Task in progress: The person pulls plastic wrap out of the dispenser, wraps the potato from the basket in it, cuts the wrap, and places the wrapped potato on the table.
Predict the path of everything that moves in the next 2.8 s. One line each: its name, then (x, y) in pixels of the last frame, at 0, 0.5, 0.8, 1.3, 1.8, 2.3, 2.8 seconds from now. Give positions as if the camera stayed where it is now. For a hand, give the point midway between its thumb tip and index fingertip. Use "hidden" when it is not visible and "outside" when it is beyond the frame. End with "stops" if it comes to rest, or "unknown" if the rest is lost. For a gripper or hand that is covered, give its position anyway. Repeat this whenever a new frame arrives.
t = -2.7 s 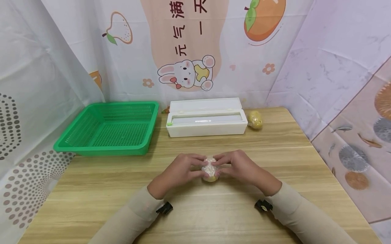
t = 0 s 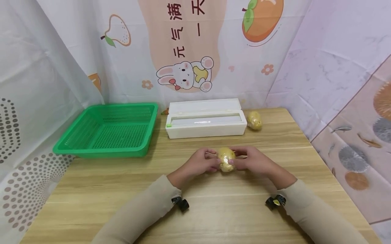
plastic-wrapped yellow potato: (226, 159) (250, 152) (262, 147) (272, 137) (275, 129) (272, 123) (270, 119)
left hand: (218, 158) (244, 153) (256, 153) (270, 145) (277, 140) (275, 142) (270, 146)
right hand: (227, 156) (254, 149) (267, 145) (277, 135) (280, 126) (277, 120) (276, 116)

